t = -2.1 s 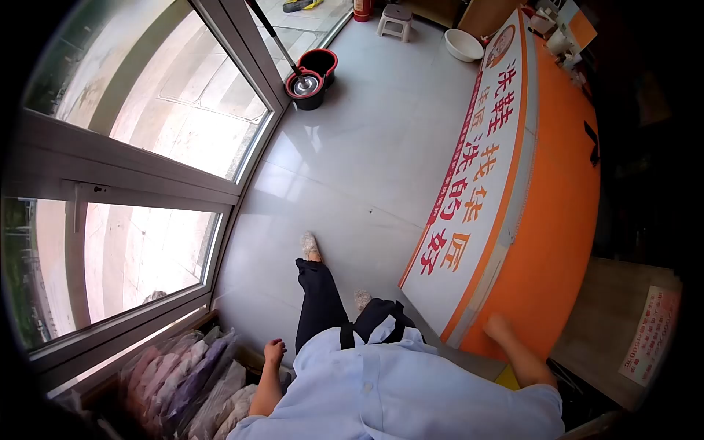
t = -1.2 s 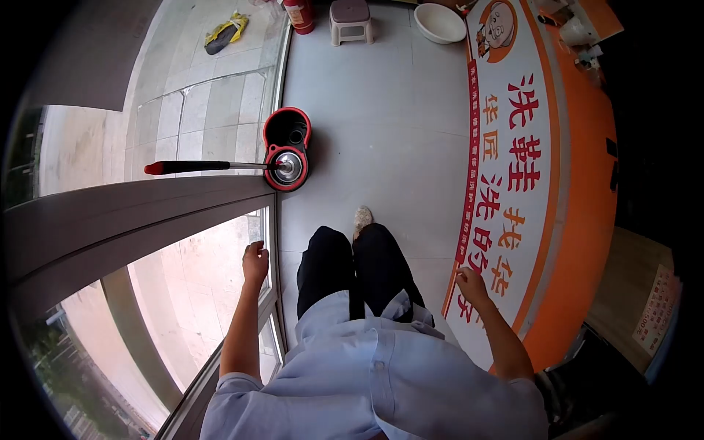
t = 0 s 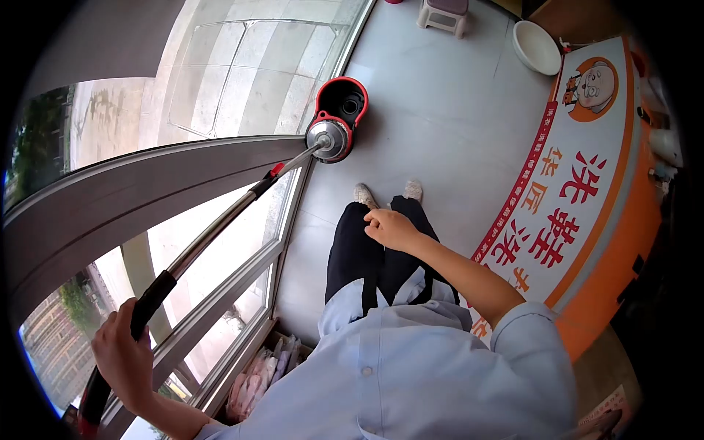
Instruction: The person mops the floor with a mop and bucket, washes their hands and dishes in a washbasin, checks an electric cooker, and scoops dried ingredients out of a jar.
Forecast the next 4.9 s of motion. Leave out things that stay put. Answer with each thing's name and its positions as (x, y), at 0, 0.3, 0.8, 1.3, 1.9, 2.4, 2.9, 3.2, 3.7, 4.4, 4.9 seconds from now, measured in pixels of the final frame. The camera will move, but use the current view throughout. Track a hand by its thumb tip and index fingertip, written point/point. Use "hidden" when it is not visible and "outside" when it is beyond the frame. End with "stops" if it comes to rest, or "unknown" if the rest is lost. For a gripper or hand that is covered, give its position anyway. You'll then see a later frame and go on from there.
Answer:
spin mop with black and red handle: (236, 209) (271, 266) (319, 287) (389, 220) (435, 239) (505, 185) (439, 241) (486, 194) (395, 182) (410, 193) (418, 231)
left hand: (140, 333)/(128, 305) (196, 388)/(182, 365) (248, 379)/(243, 371) (355, 305)/(351, 286) (391, 307)/(387, 298) (487, 227)/(482, 221) (398, 299)/(396, 289) (459, 250)/(455, 242) (381, 269)/(380, 263) (378, 269)/(372, 262) (371, 270)/(374, 252)
right hand: (368, 230)/(369, 222) (278, 272)/(270, 281) (304, 292)/(302, 297) (379, 225)/(383, 224) (426, 243)/(437, 241) (506, 173)/(510, 175) (428, 247)/(438, 245) (485, 191)/(489, 191) (389, 188)/(402, 178) (404, 195)/(417, 190) (431, 222)/(435, 226)

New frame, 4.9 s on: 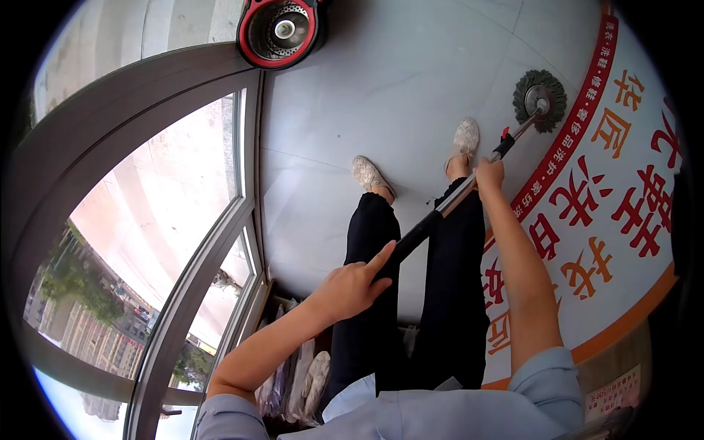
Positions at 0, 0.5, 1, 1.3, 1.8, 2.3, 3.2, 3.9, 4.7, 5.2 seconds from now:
spin mop with black and red handle: (473, 181) (270, 222) (208, 267) (159, 212) (101, 78) (118, 120) outside stops
left hand: (387, 284)/(390, 241) (195, 395)/(179, 368) outside unknown
right hand: (482, 155)/(486, 162) (240, 236)/(254, 238) (155, 351)/(163, 361) (94, 356)/(105, 363) (625, 135)/(611, 131) unknown

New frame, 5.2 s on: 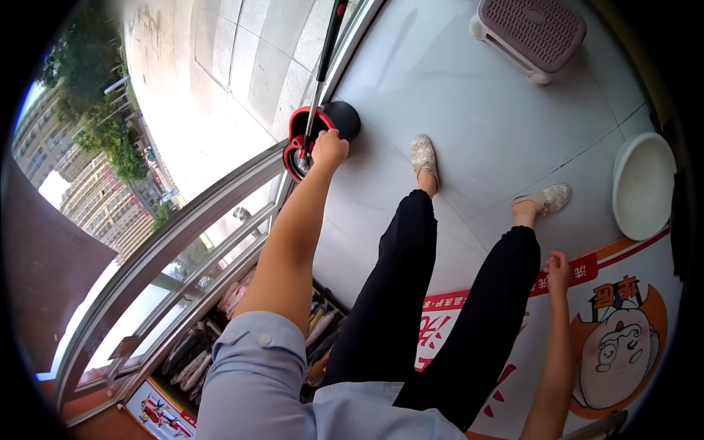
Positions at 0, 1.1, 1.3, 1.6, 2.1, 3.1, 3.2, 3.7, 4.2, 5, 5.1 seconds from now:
spin mop with black and red handle: (319, 82) (354, 119) (336, 123) (228, 168) (217, 188) (250, 160) (250, 160) (250, 160) (250, 160) hidden hidden
gray hose with white and red tap: (677, 228) (677, 228) (677, 228) (677, 228) (677, 228) (677, 228) (677, 228) (677, 228) (672, 218) (657, 246) (657, 247)
left hand: (343, 141)/(337, 133) (358, 120)/(353, 106) (337, 114)/(331, 115) (220, 150)/(221, 161) (195, 191)/(198, 192) (412, 185)/(413, 172) (485, 177)/(487, 161) (638, 234)/(636, 222) (662, 195)/(656, 188) (666, 217)/(662, 221) (665, 212)/(661, 217)
right hand: (552, 258)/(551, 254) (371, 141)/(374, 138) (405, 160)/(409, 159) (388, 167)/(392, 165) (400, 161)/(401, 159) (491, 192)/(492, 188) (531, 203)/(530, 199) (664, 248)/(666, 250) (677, 216)/(677, 225) (653, 252)/(658, 253) (653, 252)/(659, 253)

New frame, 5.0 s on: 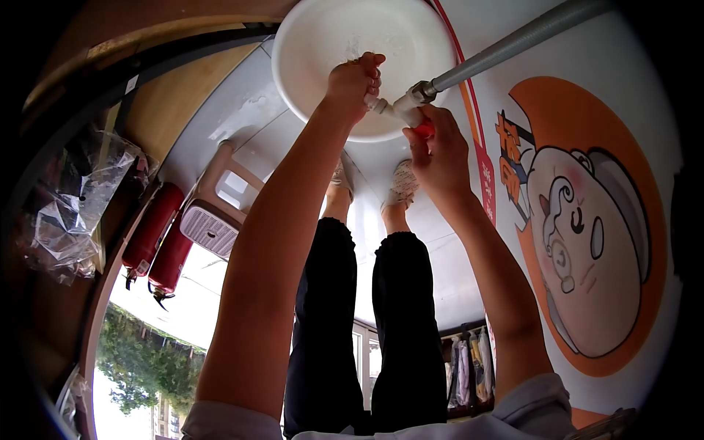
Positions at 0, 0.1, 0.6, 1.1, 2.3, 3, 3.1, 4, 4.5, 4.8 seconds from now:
gray hose with white and red tap: (409, 106) (410, 106) (416, 110) (491, 132) (493, 118) (453, 93) (444, 94) outside stops
left hand: (373, 52)/(383, 60) (369, 48)/(378, 61) (383, 70)/(384, 78) (486, 150)/(484, 116) (492, 136)/(486, 104) (433, 93)/(449, 83) (425, 82)/(443, 81) (464, 146)/(466, 117) (256, 195)/(252, 191) (227, 239)/(223, 237)
right hand: (412, 132)/(420, 107) (410, 136)/(418, 109) (415, 137)/(424, 113) (426, 94)/(421, 88) (418, 65)/(424, 76) (439, 120)/(468, 98) (442, 120)/(449, 105) (487, 87)/(445, 76) (418, 141)/(415, 126) (437, 225)/(441, 204)

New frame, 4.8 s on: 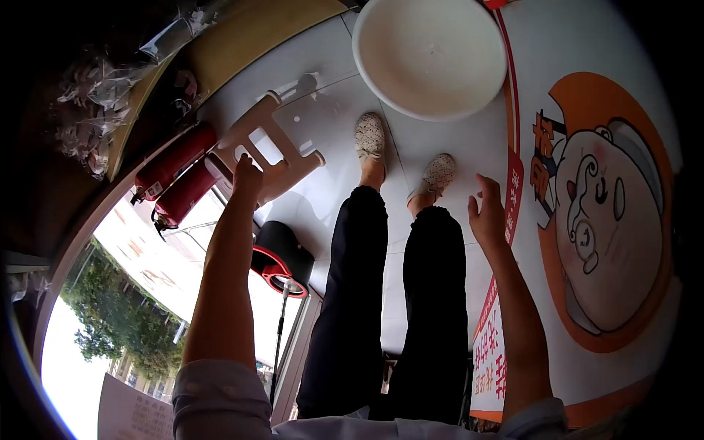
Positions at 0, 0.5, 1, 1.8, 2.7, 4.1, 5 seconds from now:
small plastic stool with mauve seat: (262, 151) (273, 199) (447, 364) (427, 422) (464, 423) (581, 384) (631, 325)
left hand: (255, 179)/(251, 177) (242, 280)/(238, 269) (412, 417)/(410, 414) (424, 435)/(424, 434) (459, 432)/(459, 430) (580, 396)/(579, 394) (634, 340)/(634, 336)
right hand: (473, 198)/(480, 177) (455, 381)/(468, 374) (357, 403)/(361, 398) (373, 403)/(372, 399) (412, 395)/(412, 394) (559, 377)/(558, 379) (636, 339)/(635, 337)

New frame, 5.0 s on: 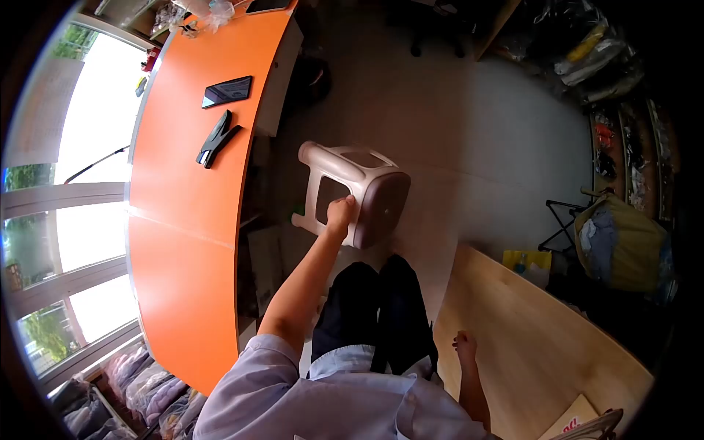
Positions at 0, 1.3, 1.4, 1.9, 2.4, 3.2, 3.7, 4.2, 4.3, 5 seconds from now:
small plastic stool with mauve seat: (354, 200) (311, 159) stops
black electric cooker lid: (308, 79) (308, 79) (308, 79) (308, 79) (266, 109) (270, 82) stops
left hand: (351, 197)/(356, 203) (277, 164)/(276, 164) (271, 149)/(269, 147) (264, 140)/(256, 135) (254, 130)/(247, 133) (253, 136)/(253, 134) (272, 140)/(271, 143) (276, 145)/(275, 148) stops
right hand: (460, 332)/(458, 332) (354, 112)/(352, 111) (356, 111)/(354, 111) (353, 117)/(349, 118) (352, 119)/(348, 119) (354, 119)/(349, 120) stops

